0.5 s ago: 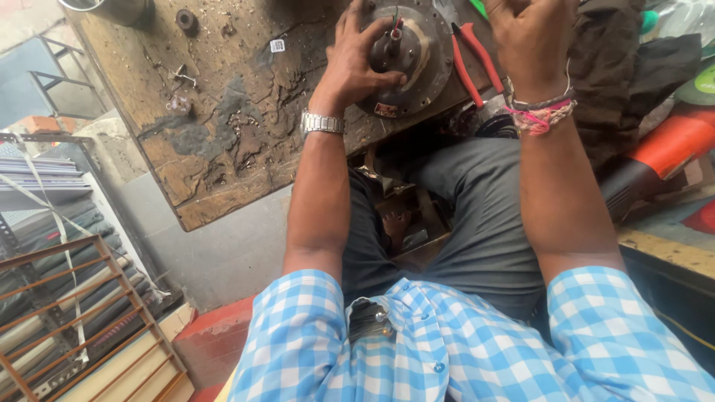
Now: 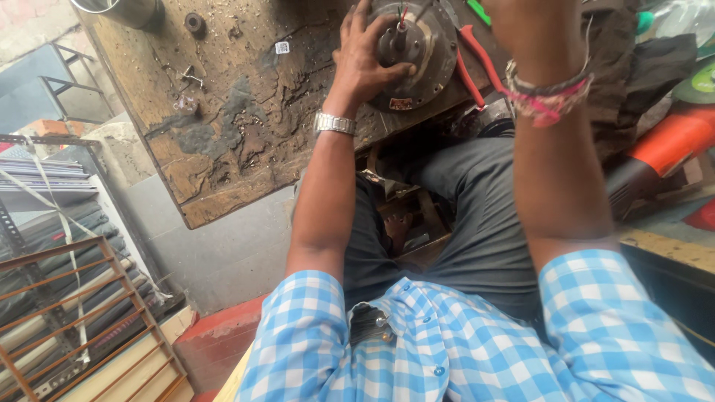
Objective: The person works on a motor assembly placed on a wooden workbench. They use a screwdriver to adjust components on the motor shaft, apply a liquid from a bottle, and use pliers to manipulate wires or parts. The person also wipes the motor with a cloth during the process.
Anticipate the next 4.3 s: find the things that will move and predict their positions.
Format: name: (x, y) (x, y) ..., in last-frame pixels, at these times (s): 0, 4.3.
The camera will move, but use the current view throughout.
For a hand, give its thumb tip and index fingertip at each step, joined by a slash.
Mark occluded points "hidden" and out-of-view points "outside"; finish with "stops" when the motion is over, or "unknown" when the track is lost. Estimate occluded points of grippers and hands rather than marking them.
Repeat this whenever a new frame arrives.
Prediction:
round metal motor assembly: (408, 56) (397, 43)
left hand: (410, 76)/(398, 20) (401, 77)/(369, 23)

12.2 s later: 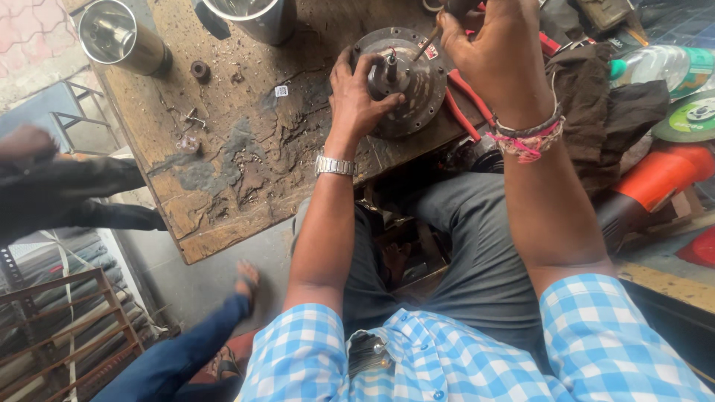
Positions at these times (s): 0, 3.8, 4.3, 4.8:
screwdriver with amber handle: (437, 31) (417, 38) (421, 38) (434, 35)
right hand: (440, 17)/outside (424, 18)/(421, 11) (427, 16)/outside (448, 7)/(445, 11)

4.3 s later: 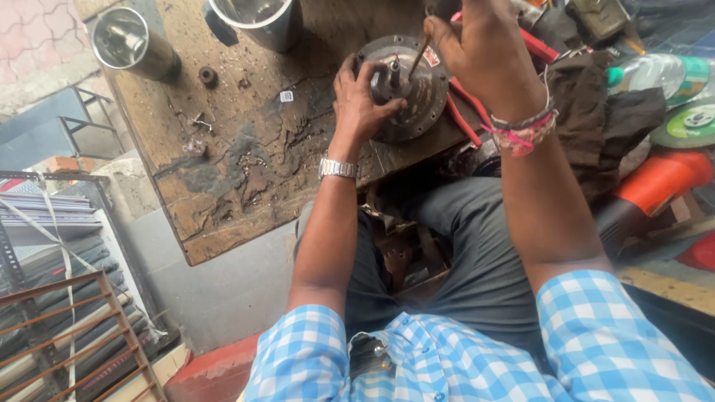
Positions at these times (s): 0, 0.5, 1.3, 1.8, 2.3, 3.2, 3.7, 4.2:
screwdriver with amber handle: (426, 42) (438, 40) (419, 50) (417, 47) (449, 78) (484, 111) (464, 87) (433, 50)
right hand: (431, 22)/outside (451, 13)/(448, 17) (420, 38)/(416, 30) (428, 29)/(432, 30) (418, 36)/(426, 10) (506, 111)/(500, 89) unknown

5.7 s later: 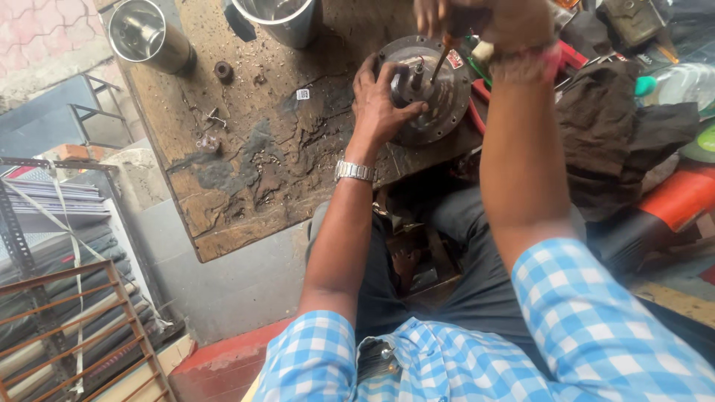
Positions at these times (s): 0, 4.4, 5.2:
screwdriver with amber handle: (446, 50) (481, 52) (534, 71)
right hand: outside/(460, 4) (516, 26)/(537, 22) (544, 105)/(550, 84)

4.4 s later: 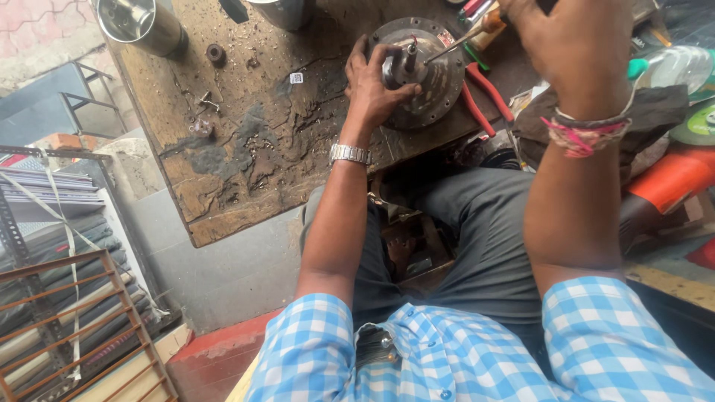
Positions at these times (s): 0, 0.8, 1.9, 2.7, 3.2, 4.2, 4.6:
screwdriver with amber handle: (474, 31) (526, 53) hidden hidden hidden hidden hidden
cream oil bottle with red nozzle: (488, 33) (488, 33) hidden (488, 45) (474, 48) stops
left hand: (418, 93)/(397, 51) (413, 94)/(387, 45) (411, 97)/(372, 39) stops
right hand: (508, 3)/outside (536, 88)/(542, 66) unknown

